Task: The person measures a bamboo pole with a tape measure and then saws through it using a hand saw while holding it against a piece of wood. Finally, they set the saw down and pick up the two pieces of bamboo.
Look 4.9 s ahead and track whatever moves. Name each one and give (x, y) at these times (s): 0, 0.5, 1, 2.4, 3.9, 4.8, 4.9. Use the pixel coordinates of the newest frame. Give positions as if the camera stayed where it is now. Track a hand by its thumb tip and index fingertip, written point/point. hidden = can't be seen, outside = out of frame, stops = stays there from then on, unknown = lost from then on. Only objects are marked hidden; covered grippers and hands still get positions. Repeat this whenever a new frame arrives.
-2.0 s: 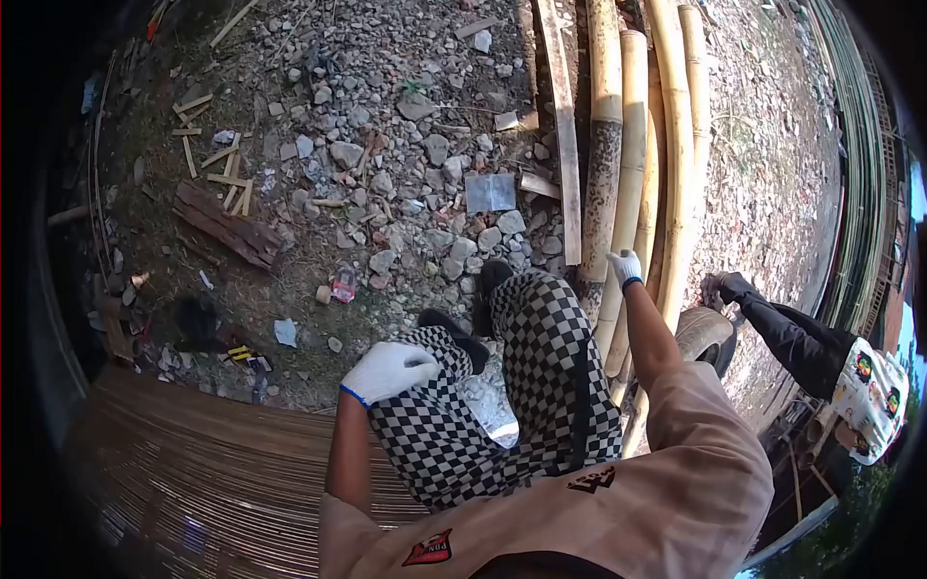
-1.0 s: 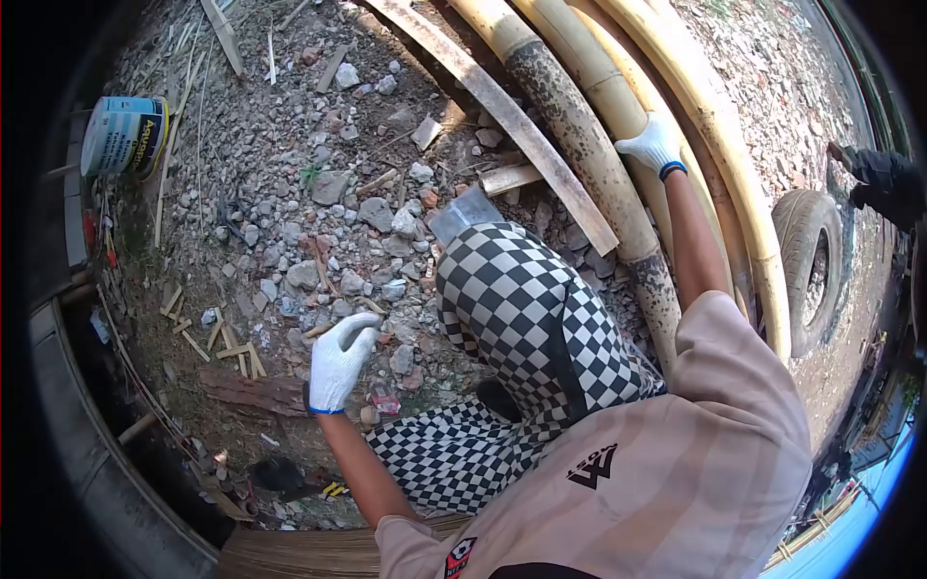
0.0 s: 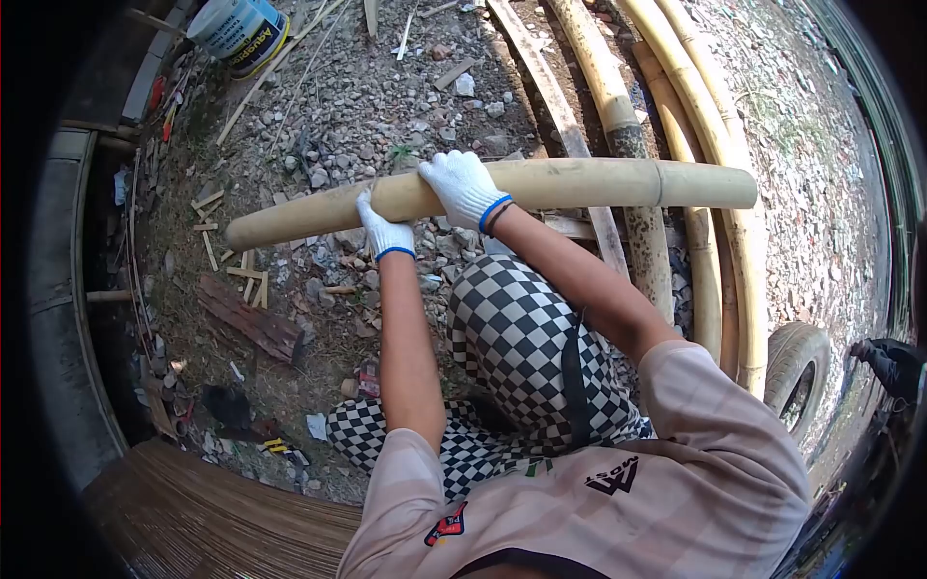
thick short bamboo pole: (471, 188) (443, 211) (397, 225) (333, 194) (316, 215) stops
black and red tape measure: hidden hidden hidden hidden (207, 313) (271, 239) (277, 239)
left hand: (361, 191)/(380, 177) (336, 236)/(352, 224) (303, 244)/(314, 234) (340, 460)/(332, 468) (188, 330)/(203, 319) (245, 229)/(255, 224) (254, 227)/(262, 229)
right hand: (443, 205)/(436, 176) (633, 131)/(667, 113) (710, 183)/(702, 189) (343, 225)/(324, 186) (207, 284)/(214, 262) (260, 256)/(257, 220) (261, 254)/(268, 221)

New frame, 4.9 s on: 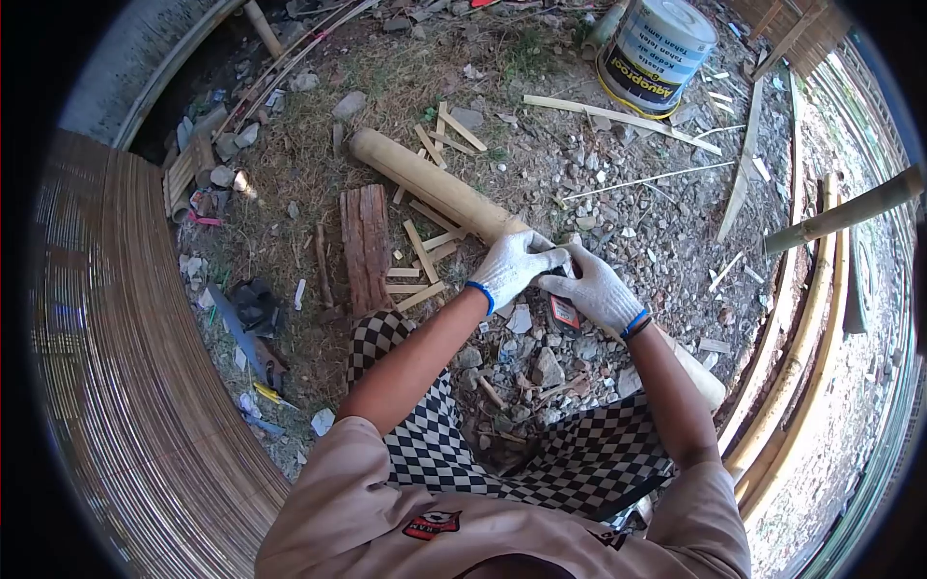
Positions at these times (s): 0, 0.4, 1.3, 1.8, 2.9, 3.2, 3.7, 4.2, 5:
black and red tape measure: (565, 294) (575, 299) (612, 300) (582, 287) (602, 303) (599, 294) (603, 304) (608, 306) (655, 348)
left hand: (565, 257)/(556, 260) (554, 251)/(533, 251) (364, 123)/(365, 124) (359, 132)/(355, 132) (400, 154)/(404, 145) (398, 162)/(398, 145) (467, 243)/(494, 198) (514, 263)/(537, 232) (476, 225)/(501, 195)
right hand: (542, 284)/(556, 253) (554, 287)/(560, 268) (590, 281)/(595, 297) (554, 267)/(563, 279) (578, 276)/(584, 289) (577, 270)/(583, 280) (579, 276)/(585, 287) (585, 279)/(591, 285) (639, 329)/(643, 333)

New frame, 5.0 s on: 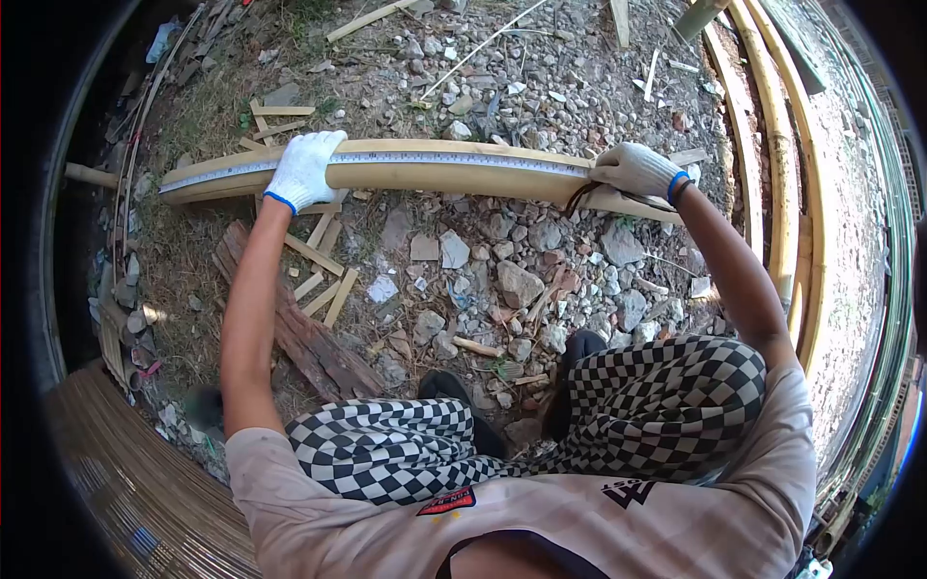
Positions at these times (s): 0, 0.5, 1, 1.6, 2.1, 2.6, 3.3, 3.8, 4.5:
black and red tape measure: (626, 188) (627, 179) (554, 147) (513, 159) (513, 166) (498, 174) (483, 197) (500, 178) (531, 181)
left hand: (337, 184)/(342, 135) (298, 187)/(302, 144) (298, 188)/(303, 144) (298, 187)/(301, 144) (297, 188)/(298, 146) (246, 181)/(253, 162) (177, 195)/(189, 203) (172, 179)/(186, 189) (225, 139)/(230, 151)
right hand: (592, 176)/(601, 178) (585, 169)/(605, 173) (504, 139)/(530, 144) (457, 152)/(487, 154) (453, 144)/(484, 141) (450, 154)/(476, 161) (428, 185)/(462, 204) (453, 165)/(481, 169) (464, 134)/(486, 135)

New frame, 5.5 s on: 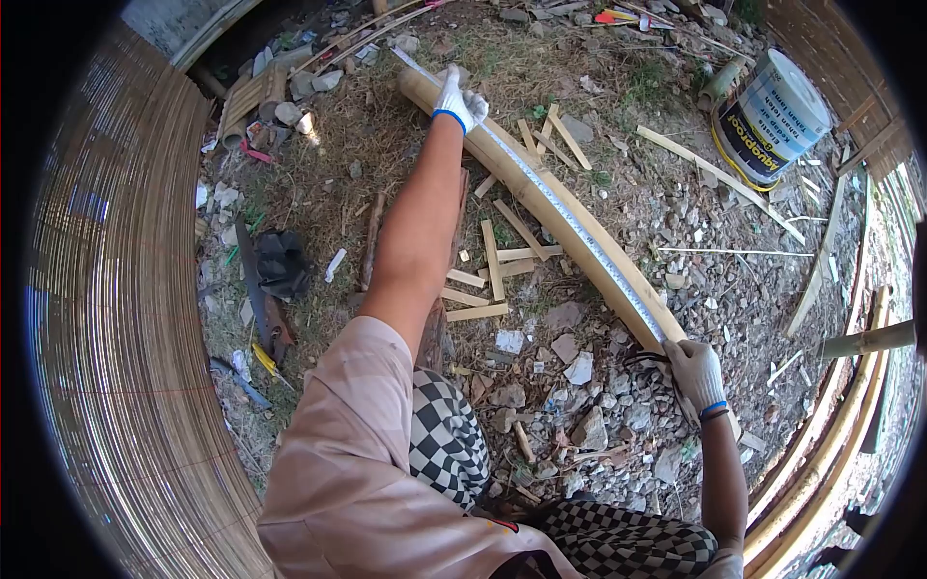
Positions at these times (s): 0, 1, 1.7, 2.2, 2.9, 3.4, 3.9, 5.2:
black and red tape measure: (682, 391) (677, 366) (679, 376) (680, 380) (677, 383) (679, 386) (676, 383) (674, 357)
left hand: (452, 74)/(462, 90) (456, 92)/(465, 114) (465, 101)/(433, 119) (510, 123)/(503, 99) (632, 302)/(650, 280) (646, 314)/(663, 299) (644, 313)/(662, 298) (644, 316)/(651, 297)
right hand: (668, 343)/(675, 360) (671, 333)/(674, 353) (655, 348)/(663, 341) (665, 330)/(670, 343) (662, 330)/(667, 341) (663, 333)/(667, 342) (662, 332)/(668, 340) (647, 319)/(650, 325)

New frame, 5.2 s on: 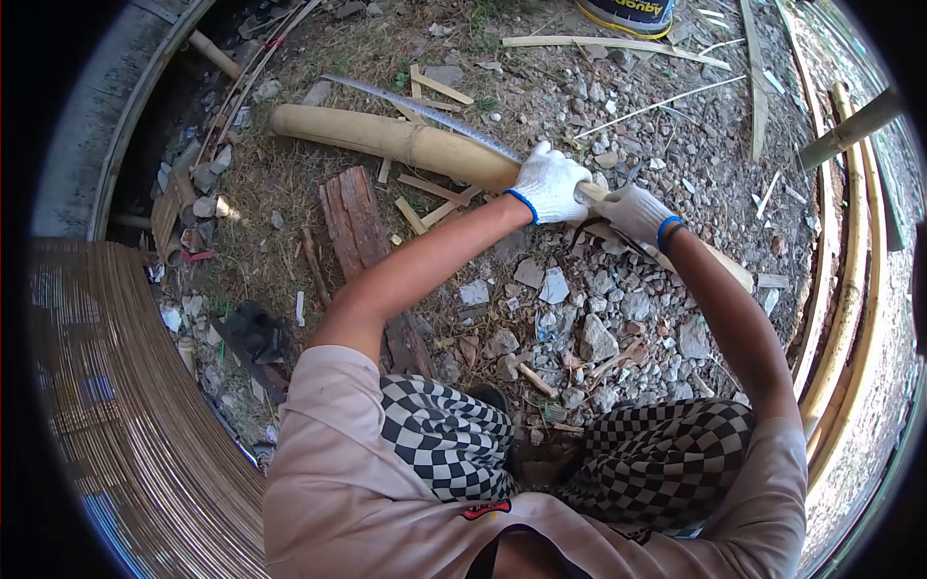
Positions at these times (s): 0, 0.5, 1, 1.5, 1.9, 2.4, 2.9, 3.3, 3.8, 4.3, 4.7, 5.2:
black and red tape measure: (630, 236) (757, 320) (791, 366) (784, 330) (763, 324) stops
hand saw with wooden handle: (252, 363) (252, 363) (252, 363) (252, 363) (252, 363) (252, 363) (255, 381) (181, 363) (614, 25) (695, 262) (680, 261) (687, 307)
left hand: (584, 209)/(585, 187) (583, 208)/(585, 181) (583, 208)/(586, 175) (582, 208)/(575, 179) (583, 216)/(569, 189) (587, 190)/(575, 163) (567, 173)/(561, 148) (592, 201)/(589, 177) (566, 216)/(560, 189) (573, 214)/(567, 185) (577, 205)/(572, 183) (579, 196)/(579, 177)
right hand: (592, 209)/(602, 213) (733, 297)/(736, 302) (779, 347)/(779, 356) (786, 290)/(787, 301) (739, 287)/(747, 285) (378, 322)/(387, 300) (286, 402)/(278, 398) (190, 360)/(176, 356) (648, 25)/(622, 9) (714, 357)/(709, 333) (643, 304)/(662, 316) (661, 317)/(657, 313)

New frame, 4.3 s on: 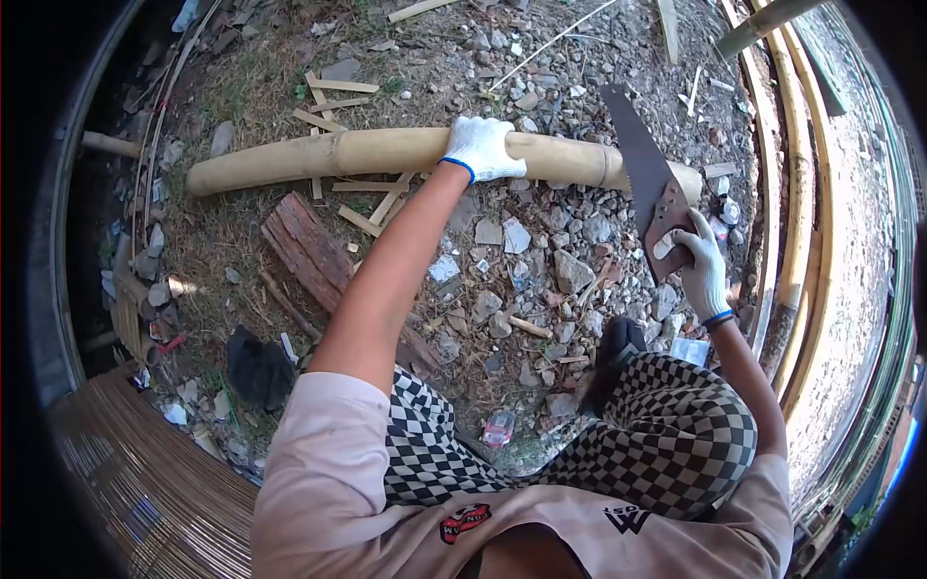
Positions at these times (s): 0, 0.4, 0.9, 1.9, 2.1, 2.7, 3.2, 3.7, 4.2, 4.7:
hand saw with wooden handle: (647, 181) (632, 178) (651, 220) (540, 196) (527, 214) (523, 233) (523, 231) (524, 197) (524, 213) (528, 193)
left hand: (521, 166)/(506, 141) (522, 157)/(510, 137) (521, 148)/(515, 129) (517, 143)/(503, 132) (513, 140)/(502, 132) (515, 140)/(503, 133) (517, 142)/(502, 134) (517, 142)/(501, 134) (515, 148)/(498, 134) (491, 167)/(492, 125)
right hand: (690, 257)/(678, 238) (609, 225)/(630, 230) (630, 235)/(626, 231) (526, 278)/(553, 242) (516, 297)/(541, 262) (514, 312)/(536, 280) (513, 310)/(536, 276) (514, 277)/(539, 244) (513, 290)/(537, 257) (505, 292)/(542, 257)

